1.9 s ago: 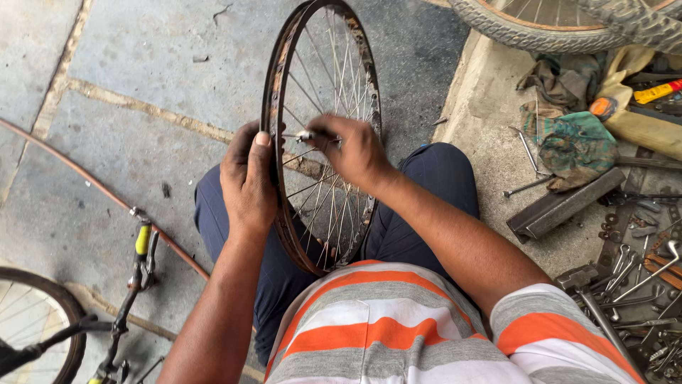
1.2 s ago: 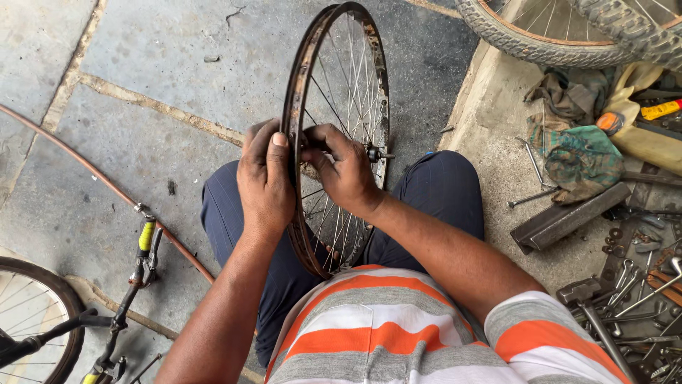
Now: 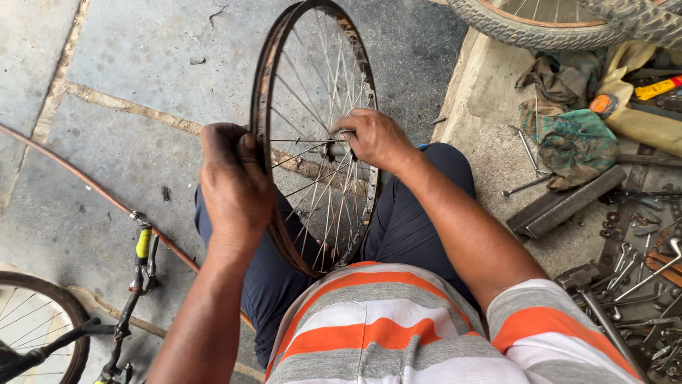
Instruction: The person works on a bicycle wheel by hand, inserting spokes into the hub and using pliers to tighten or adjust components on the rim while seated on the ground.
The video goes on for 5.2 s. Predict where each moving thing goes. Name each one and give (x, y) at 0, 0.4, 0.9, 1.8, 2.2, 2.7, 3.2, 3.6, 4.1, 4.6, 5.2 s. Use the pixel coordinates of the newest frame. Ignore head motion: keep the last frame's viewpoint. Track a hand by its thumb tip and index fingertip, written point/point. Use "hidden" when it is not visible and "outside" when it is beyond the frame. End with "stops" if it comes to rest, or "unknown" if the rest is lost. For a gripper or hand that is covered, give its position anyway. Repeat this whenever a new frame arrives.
rusty tireless bicycle wheel: (317, 139) (314, 140) (307, 139) (284, 123) (291, 136) (320, 138) (313, 134) (312, 137) (317, 135) (324, 141) (323, 128)
round metal spoke wrench: (344, 133) (342, 134) (309, 90) hidden hidden hidden hidden hidden hidden hidden (392, 154)
thin metal spoke: (298, 140) (298, 119) (289, 160) (284, 150) (282, 146) (408, 133) (392, 136) (380, 136) (238, 118) (198, 164) (198, 164)
left hand: (245, 134)/(239, 135) (241, 139)/(244, 121) (239, 153)/(237, 148) (394, 139)/(410, 111) (242, 114)/(230, 70) (235, 87)/(269, 87) (311, 123)/(309, 121) (319, 127)/(322, 135) (187, 107)/(195, 116) (320, 205)/(293, 153) (302, 159)/(285, 117)
right hand: (344, 138)/(335, 130) (335, 138)/(341, 136) (305, 92)/(309, 81) (311, 111)/(314, 107) (362, 108)/(355, 120) (373, 131)/(370, 131) (369, 132)/(360, 131) (360, 136)/(352, 130) (365, 140)/(359, 134) (370, 145)/(364, 140) (381, 152)/(385, 152)

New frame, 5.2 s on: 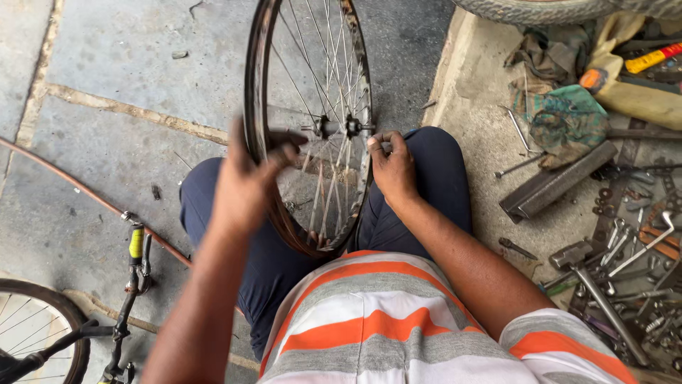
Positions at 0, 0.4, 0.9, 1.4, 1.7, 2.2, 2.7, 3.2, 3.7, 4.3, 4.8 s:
rusty tireless bicycle wheel: (309, 119) (307, 131) (312, 132) (306, 131) (312, 133) (315, 135) (311, 136) (306, 135) stops
round metal spoke wrench: (382, 143) (370, 148) (381, 155) (382, 150) (381, 151) (383, 152) (383, 151) (380, 149) (320, 125) (290, 133) (270, 125)
thin metal spoke: hidden hidden hidden hidden hidden hidden hidden hidden (301, 138) (271, 124) hidden
left hand: (287, 150)/(267, 109) (281, 128)/(288, 129) (311, 217)/(296, 181) (288, 128)/(271, 124) (291, 147)/(285, 142) (302, 202)/(294, 169) (295, 112)/(277, 108) (283, 139)/(282, 119) (260, 117)/(269, 108) (245, 112)/(247, 99) (244, 113)/(250, 98)
right hand: (370, 142)/(375, 142) (371, 146)/(363, 138) (380, 150)/(373, 144) (384, 146)/(377, 140) (382, 147)/(376, 141) (385, 148)/(379, 141) (383, 147)/(377, 140) (380, 144)/(376, 136) (316, 145)/(324, 128) (289, 148)/(294, 133) (269, 142)/(272, 127)

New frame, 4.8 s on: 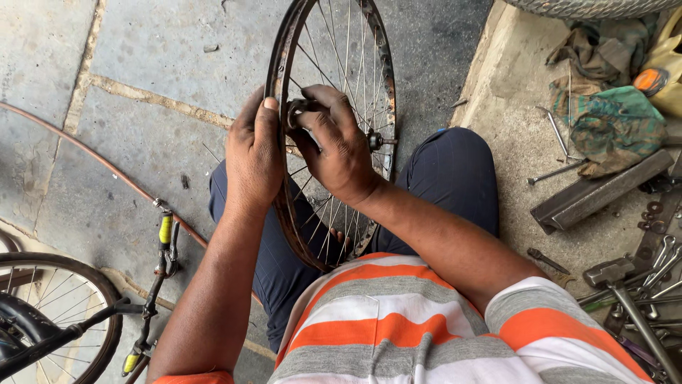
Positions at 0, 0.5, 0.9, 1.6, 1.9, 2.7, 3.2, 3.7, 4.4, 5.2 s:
rusty tireless bicycle wheel: (331, 128) (331, 127) (337, 128) (333, 124) (332, 126) (328, 126) (329, 124) (325, 124) (328, 128) (319, 122)
round metal spoke wrench: (296, 112) (293, 111) (306, 122) (301, 117) (303, 109) (289, 107) (288, 108) (288, 108) (286, 116) (259, 111)
left hand: (270, 99)/(277, 84) (272, 102)/(282, 90) (281, 103)/(301, 97) (273, 102)/(280, 85) (274, 99)/(283, 85) (265, 96)/(274, 82) (265, 96)/(274, 86) (259, 97)/(272, 87) (262, 101)/(281, 89) (234, 103)/(254, 89)
right hand: (294, 130)/(298, 114) (303, 109)/(296, 103) (295, 101)/(300, 118) (297, 117)/(289, 110) (298, 112)/(313, 105) (293, 128)/(294, 113) (291, 122)/(295, 106) (282, 125)/(290, 113) (287, 110)/(281, 104) (261, 122)/(265, 108)

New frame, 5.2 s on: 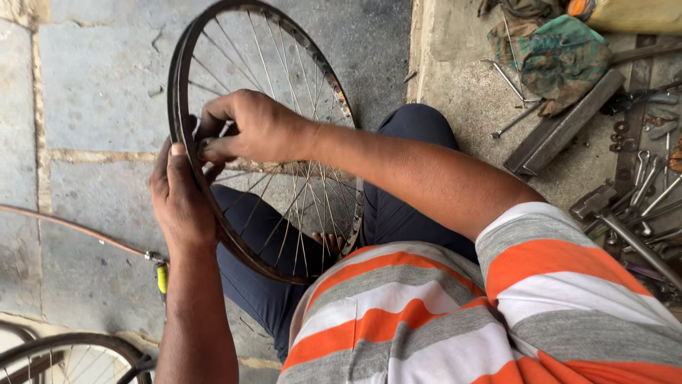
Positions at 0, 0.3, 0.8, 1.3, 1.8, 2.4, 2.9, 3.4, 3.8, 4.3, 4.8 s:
rusty tireless bicycle wheel: (266, 143) (267, 143) (265, 146) (266, 147) (272, 146) (267, 149) (273, 154) (272, 161) (274, 175) (262, 178) (254, 173)
round metal spoke wrench: (202, 147) (202, 153) (200, 157) (200, 157) (207, 152) (216, 143) (232, 148) (236, 143) (239, 139) (247, 138) (254, 139)
left hand: (174, 146)/(195, 127) (169, 152)/(184, 147) (159, 160)/(179, 151) (160, 161)/(181, 152) (164, 154)/(183, 143) (183, 142)/(201, 135) (194, 142)/(201, 137) (198, 142)/(206, 134) (200, 138)/(210, 132) (194, 142)/(209, 145) (184, 140)/(201, 146)
right hand: (207, 158)/(209, 143) (210, 157)/(214, 145) (216, 151)/(211, 146) (217, 158)/(208, 150) (221, 165)/(223, 142) (217, 155)/(224, 145) (222, 132)/(223, 145) (230, 140)/(231, 140) (242, 139)/(241, 130) (239, 125)/(245, 134) (237, 127)/(255, 140)

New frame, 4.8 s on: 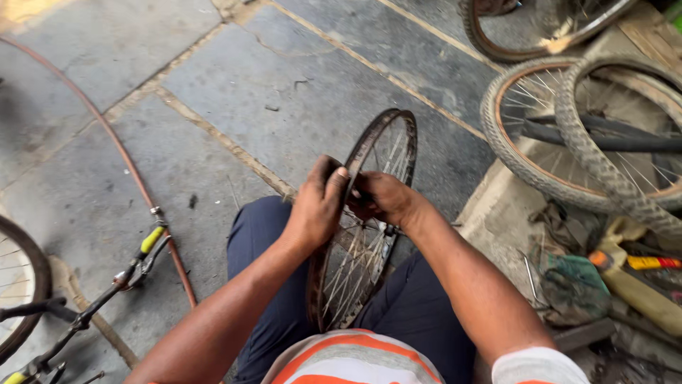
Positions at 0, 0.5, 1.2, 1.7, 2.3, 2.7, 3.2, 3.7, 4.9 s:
round metal spoke wrench: (357, 194) (363, 189) (384, 191) (391, 196) (389, 198) (389, 197) (371, 202) (359, 185) (359, 193)
right hand: (353, 179)/(357, 195) (353, 187)/(366, 184) (367, 206)/(381, 192) (373, 208)/(389, 196) (374, 212)/(389, 200) (374, 212)/(388, 199) (359, 212)/(369, 204) (355, 197)/(362, 192) (350, 207)/(370, 187)

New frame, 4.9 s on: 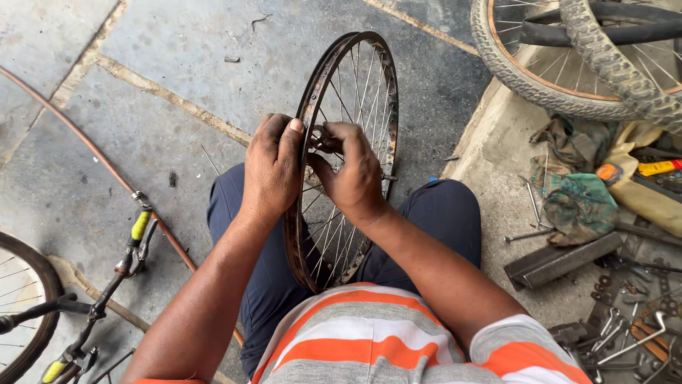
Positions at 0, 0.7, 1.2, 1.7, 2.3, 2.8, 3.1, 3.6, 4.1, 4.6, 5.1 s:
rusty tireless bicycle wheel: (341, 162) (335, 161) (334, 159) (341, 153) (339, 150) (341, 158) (347, 159) (364, 157) (359, 154) (352, 158) (326, 149)
round metal spoke wrench: (318, 137) (318, 131) (322, 130) (396, 161) (381, 173) hidden hidden hidden hidden hidden hidden
thin metal spoke: hidden hidden hidden (333, 135) (332, 163) (324, 187) (324, 185) (306, 197) (322, 183) (337, 183) (303, 166)
left hand: (296, 121)/(295, 132) (290, 120)/(296, 102) (297, 119)/(295, 92) (297, 111)/(291, 107) (317, 148)/(312, 142) (346, 198)/(336, 179) (343, 186)/(340, 178) (326, 184)/(331, 186) (323, 177)/(332, 188) (345, 169)/(349, 180) (328, 165)/(330, 180)
right hand: (312, 154)/(328, 126) (322, 129)/(308, 131) (324, 121)/(320, 113) (380, 133)/(383, 137) (360, 172)/(372, 156) (359, 188)/(353, 180) (354, 194)/(356, 185) (373, 189)/(370, 183) (409, 170)/(405, 158) (391, 187)/(390, 171) (389, 188)/(384, 177)

